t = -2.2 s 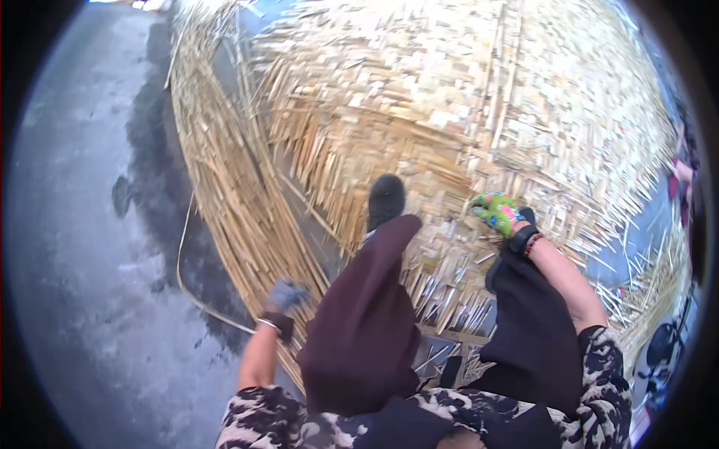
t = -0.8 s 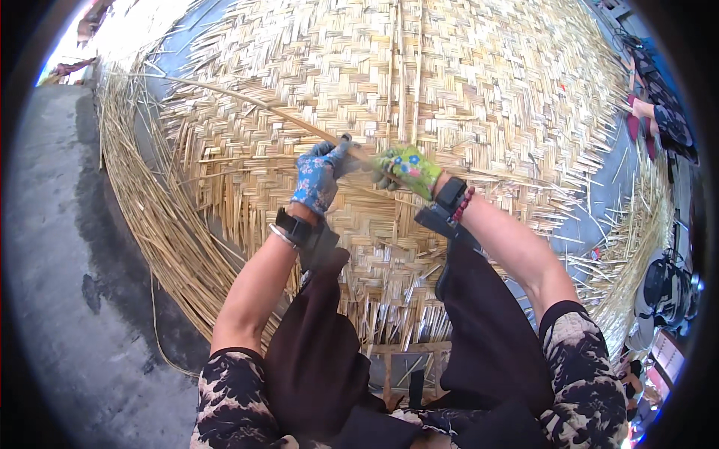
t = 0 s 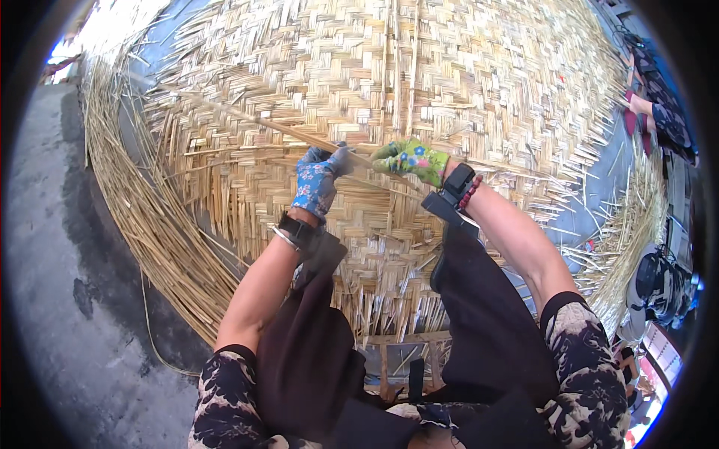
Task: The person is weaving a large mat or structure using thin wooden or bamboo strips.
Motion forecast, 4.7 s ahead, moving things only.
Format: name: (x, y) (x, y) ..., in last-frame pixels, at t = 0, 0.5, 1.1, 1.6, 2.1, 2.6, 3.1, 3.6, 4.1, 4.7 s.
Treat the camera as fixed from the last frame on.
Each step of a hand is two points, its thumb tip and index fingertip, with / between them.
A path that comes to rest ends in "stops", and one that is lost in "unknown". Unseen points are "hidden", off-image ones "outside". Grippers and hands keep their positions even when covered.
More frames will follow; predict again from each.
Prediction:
long thin bamboo strip: (357, 159) (364, 153) (377, 156) (375, 158) (373, 163) (377, 161) (376, 161) (380, 159) (387, 154) (393, 161)
left hand: (343, 152)/(342, 146) (348, 147)/(348, 138) (369, 146)/(370, 140) (351, 137)/(354, 132) (346, 138)/(351, 136) (371, 155)/(370, 143) (376, 157)/(371, 156) (372, 146)/(368, 143) (378, 147)/(382, 150) (386, 149)/(381, 144)
right hand: (383, 166)/(373, 160) (380, 172)/(379, 158) (388, 170)/(381, 157) (392, 174)/(394, 162) (390, 177)/(382, 168) (394, 177)/(380, 162) (384, 179)/(390, 167) (382, 164)/(383, 162) (402, 159)/(393, 153) (406, 158)/(397, 151)

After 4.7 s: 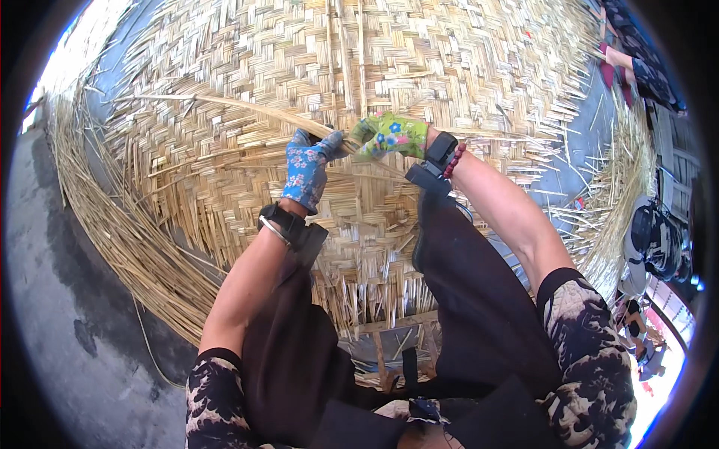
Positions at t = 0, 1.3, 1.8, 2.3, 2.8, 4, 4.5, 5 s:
long thin bamboo strip: (348, 145) (415, 134) (414, 138) (412, 148) (408, 147) (408, 158) (415, 156) (428, 143)
left hand: (337, 134)/(332, 129) (404, 139)/(399, 139) (407, 142)/(405, 132) (397, 162)/(402, 150) (382, 160)/(382, 150) (391, 169)/(400, 154) (385, 171)/(400, 158) (406, 152)/(411, 139)
right hand: (362, 140)/(352, 134) (431, 151)/(431, 139) (430, 143)/(423, 140) (450, 150)/(440, 139) (455, 149)/(452, 139) (446, 155)/(436, 143) (450, 151)/(445, 141) (476, 133)/(467, 127)

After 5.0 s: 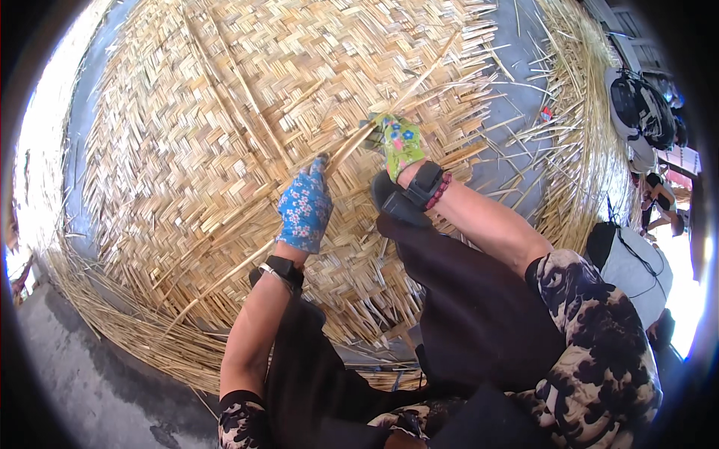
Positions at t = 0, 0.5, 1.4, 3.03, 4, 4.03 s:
long thin bamboo strip: (343, 155) (356, 151) (355, 177) (366, 186) (274, 203) (275, 199)
left hand: (325, 176)/(325, 161) (335, 189)/(333, 170) (336, 197)/(330, 174) (310, 212)/(285, 164) (304, 216)/(296, 207) (291, 213)/(287, 206)
right hand: (384, 116)/(375, 115) (388, 124)/(383, 119) (395, 150)/(384, 143) (418, 159)/(420, 151) (321, 180)/(308, 180) (322, 175)/(312, 177)

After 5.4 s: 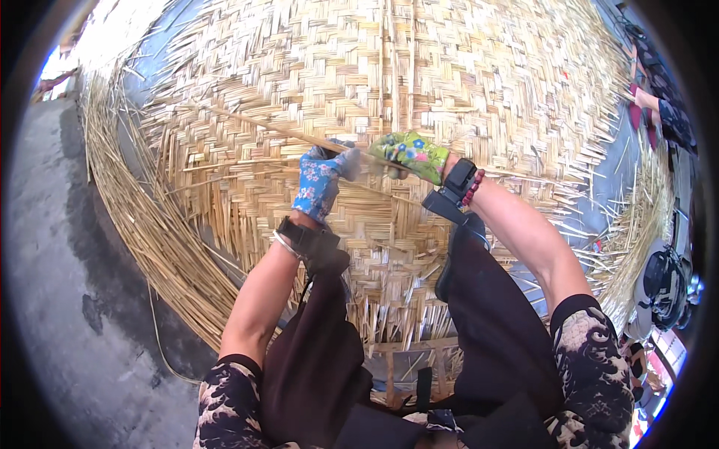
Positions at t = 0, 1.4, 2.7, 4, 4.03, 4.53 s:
long thin bamboo strip: (362, 156) (338, 171) (461, 77) (391, 118) (392, 118) (394, 127)
left hand: (355, 153)/(353, 147) (341, 156)/(338, 153) (379, 127)/(369, 124) (339, 125)/(337, 110) (336, 127)/(333, 113) (304, 135)/(301, 133)
right hand: (383, 158)/(373, 158) (357, 177)/(356, 179) (453, 98)/(441, 97) (439, 137)/(438, 131) (441, 138)/(440, 133) (421, 138)/(425, 133)

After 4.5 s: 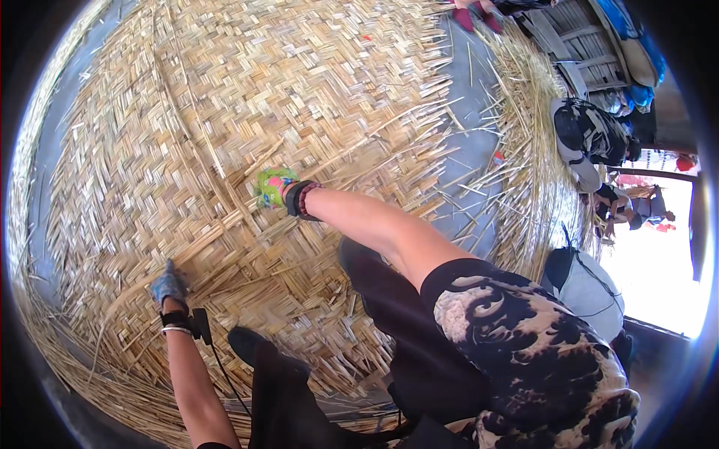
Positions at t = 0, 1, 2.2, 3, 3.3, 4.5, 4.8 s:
long thin bamboo strip: (230, 220) (252, 238) (273, 224) (237, 248) stops
long thin bamboo strip: hidden hidden hidden hidden (215, 435) (307, 315) (264, 304)
left hand: (181, 265)/(178, 264) (230, 247)/(226, 247) (262, 257)/(255, 228) (234, 422)/(234, 428) (224, 421)/(227, 421) (231, 386)/(227, 377) (209, 313)/(210, 307)
right hand: (265, 203)/(266, 195) (272, 222)/(267, 217) (285, 211)/(280, 210) (279, 250)/(273, 246) (264, 279)/(258, 277) (512, 183)/(506, 179) (470, 177)/(462, 168)

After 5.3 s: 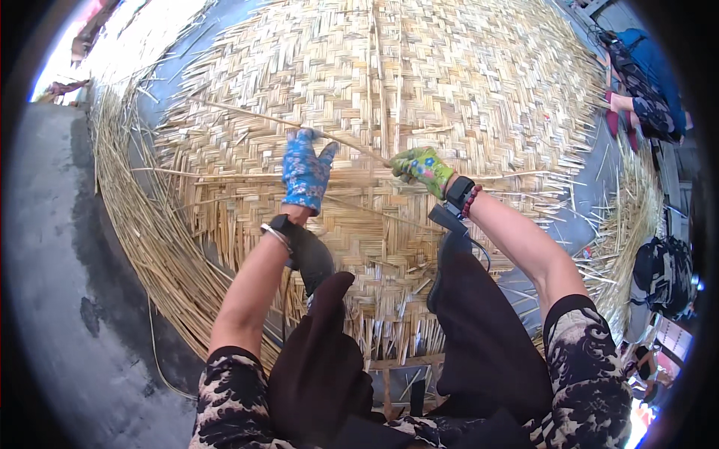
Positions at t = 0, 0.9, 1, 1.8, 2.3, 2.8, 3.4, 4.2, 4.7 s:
long thin bamboo strip: (371, 154) (368, 154) (368, 155) (371, 172) (372, 176) (369, 178) (368, 169) (426, 110) (395, 118)
left hand: (332, 147)/(324, 142) (338, 141)/(341, 141) (339, 143)/(342, 141) (349, 160)/(355, 157) (356, 164)/(358, 160) (353, 159)/(352, 158) (348, 148)/(347, 142) (374, 119)/(382, 128) (381, 123)/(386, 123)
right hand: (396, 165)/(390, 166) (413, 165)/(402, 176) (412, 169)/(404, 178) (389, 180)/(384, 176) (387, 179)/(378, 182) (389, 173)/(382, 175) (387, 187)/(380, 180) (438, 115)/(425, 113) (412, 128)/(400, 127)

